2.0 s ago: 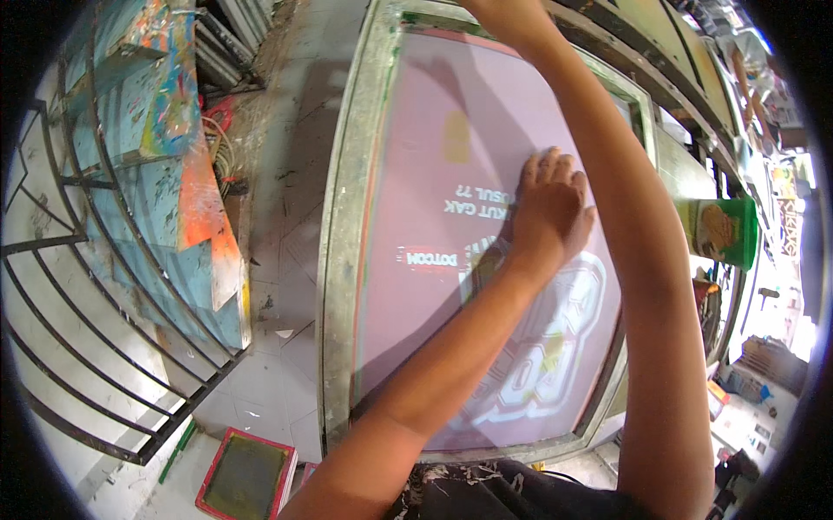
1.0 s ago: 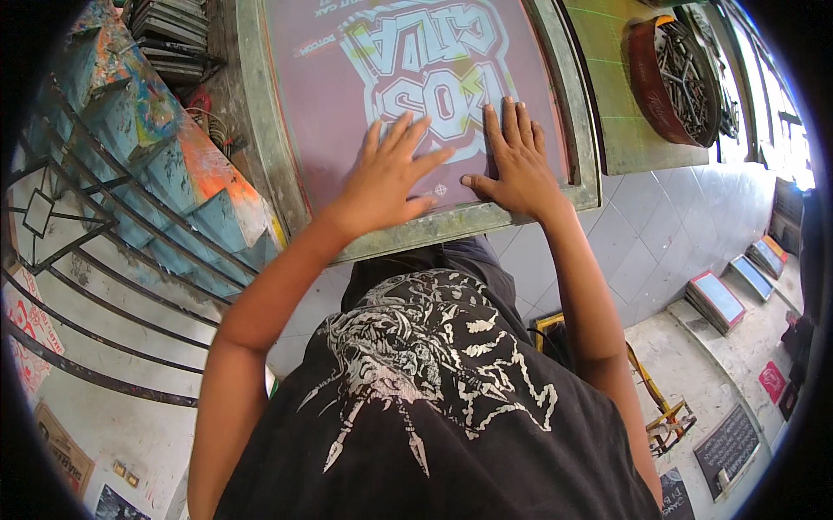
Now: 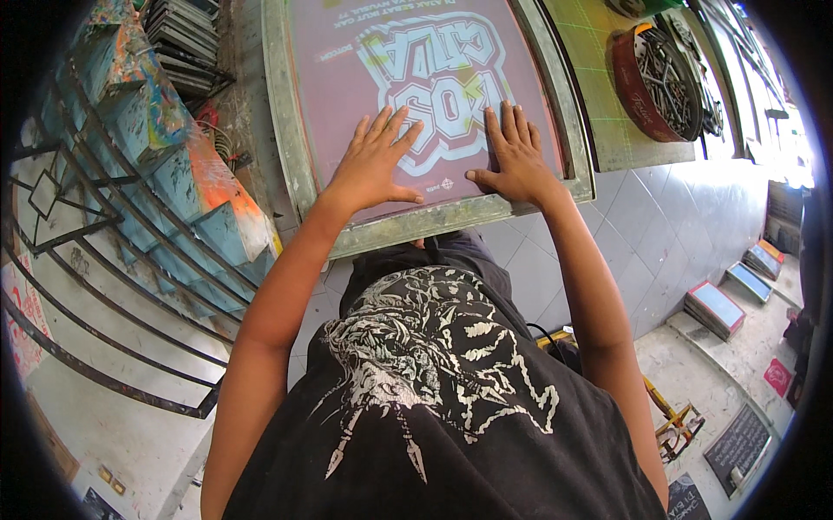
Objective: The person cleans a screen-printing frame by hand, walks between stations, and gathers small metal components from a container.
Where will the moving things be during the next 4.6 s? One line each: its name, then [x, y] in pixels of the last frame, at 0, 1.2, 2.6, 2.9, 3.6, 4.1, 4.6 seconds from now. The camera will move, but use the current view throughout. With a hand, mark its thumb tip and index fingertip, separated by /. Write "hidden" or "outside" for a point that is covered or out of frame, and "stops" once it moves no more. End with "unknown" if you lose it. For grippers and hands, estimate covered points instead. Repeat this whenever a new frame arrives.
left hand: [419, 199]/[422, 122] [424, 38]/[406, 2] unknown

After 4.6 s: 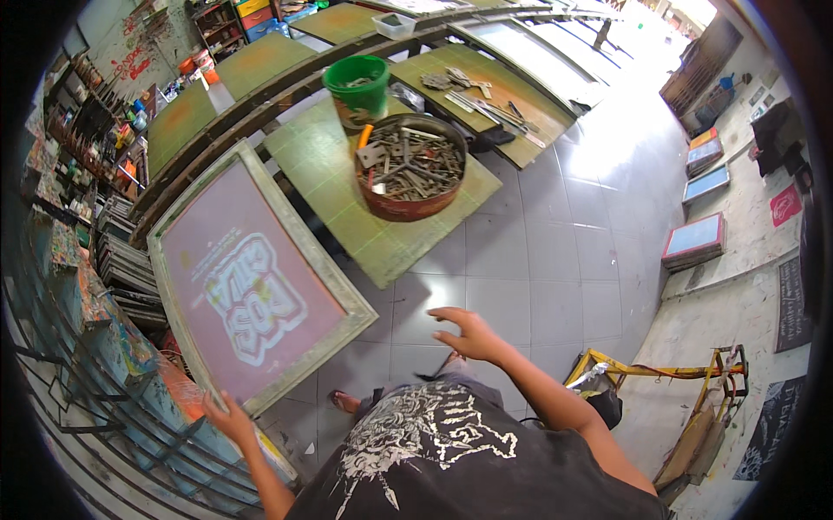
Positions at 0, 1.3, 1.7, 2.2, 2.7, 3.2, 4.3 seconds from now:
left hand: [224, 394]/[208, 390] [456, 225]/[454, 228] [443, 219]/[441, 229] [441, 217]/[440, 228] [438, 219]/[437, 230] [433, 225]/[433, 236] [435, 216]/[435, 220]
right hand: [435, 338]/[430, 312] [478, 110]/[468, 103] [443, 127]/[430, 120] [425, 138]/[410, 133] [431, 181]/[418, 181] [463, 97]/[450, 90] [520, 187]/[513, 190]

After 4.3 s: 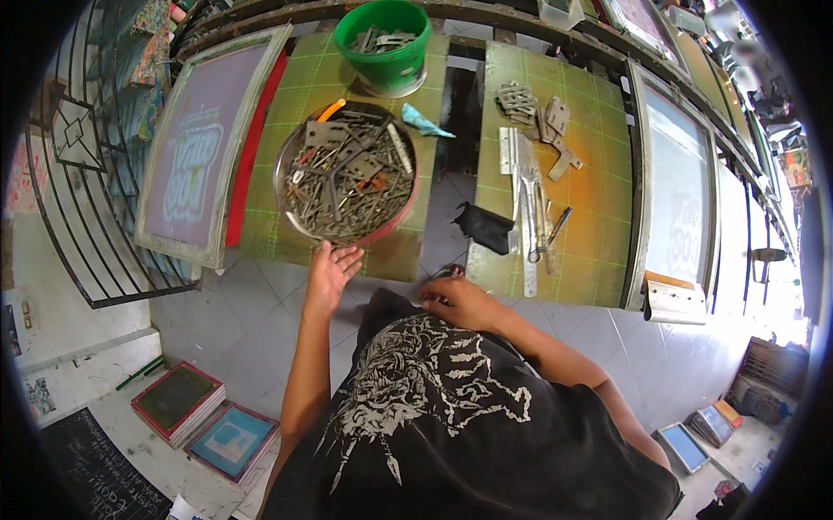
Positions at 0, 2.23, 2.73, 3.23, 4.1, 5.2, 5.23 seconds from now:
small dark metal wrench: hidden hidden [418, 246] [307, 307] [267, 162] [218, 88] [221, 86]
right hand: [429, 306]/[424, 299] [471, 131]/[471, 130] [422, 254]/[424, 253] [316, 315]/[318, 315] [266, 170]/[266, 173] [217, 85]/[231, 80] [223, 83]/[235, 80]

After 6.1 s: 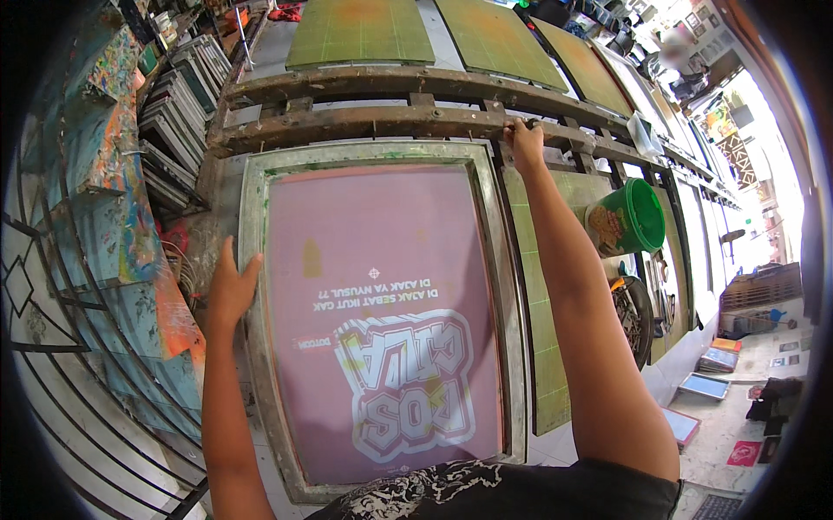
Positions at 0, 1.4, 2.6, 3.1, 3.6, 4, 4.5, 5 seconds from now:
left hand: [258, 253]/[230, 234] [258, 255]/[234, 244] [262, 254]/[239, 244] [261, 255]/[238, 244] [263, 255]/[239, 243] [264, 256]/[241, 244] [270, 251]/[245, 240] [269, 252]/[247, 239]

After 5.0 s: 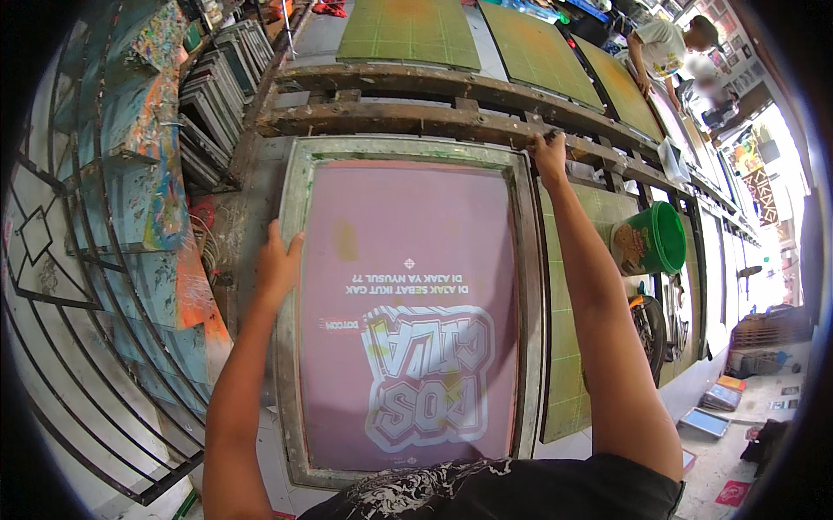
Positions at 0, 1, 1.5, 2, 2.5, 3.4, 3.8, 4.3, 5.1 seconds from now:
screen-printing frame with pink mesh: [410, 309] [386, 303] [380, 303] [381, 303] [378, 304] [382, 303] [380, 302] [376, 304] [370, 310]
small dark metal wrench: [547, 138] [340, 103] [285, 113] [350, 96] [292, 106] [346, 106] [345, 107] [326, 101] [326, 97]
right hand: [542, 133]/[551, 135] [328, 102]/[330, 103] [275, 125]/[279, 122] [342, 90]/[346, 98] [285, 122]/[293, 114] [341, 102]/[341, 113] [334, 105]/[338, 112] [312, 107]/[330, 100] [312, 108]/[330, 97]

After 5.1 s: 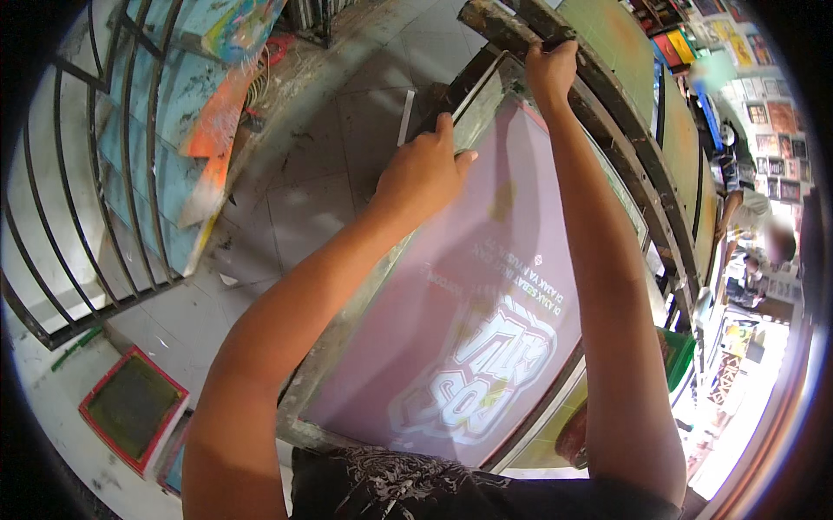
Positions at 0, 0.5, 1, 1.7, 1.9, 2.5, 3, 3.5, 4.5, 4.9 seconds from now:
screen-printing frame with pink mesh: [475, 279] [482, 283] [497, 287] [495, 286] [493, 285] [492, 279] [487, 281] [488, 279] [479, 285] [484, 311]
small dark metal wrench: [552, 43] [570, 50] [665, 222] [655, 219] [658, 234] [565, 61] [556, 53] [557, 62] [574, 123] [523, 468]
left hand: [469, 155]/[437, 121] [460, 149]/[429, 115] [452, 149]/[427, 114] [447, 148]/[419, 114] [457, 153]/[428, 119] [459, 153]/[428, 119] [460, 154]/[429, 124] [458, 154]/[430, 126] [446, 147]/[416, 112] [471, 142]/[458, 94]
right hand: [532, 39]/[553, 45] [555, 42]/[569, 54] [666, 217]/[666, 220] [651, 212]/[652, 217] [665, 223]/[662, 230] [552, 46]/[547, 56] [544, 44]/[542, 54] [545, 51]/[543, 60] [603, 109]/[585, 112] [518, 461]/[521, 454]

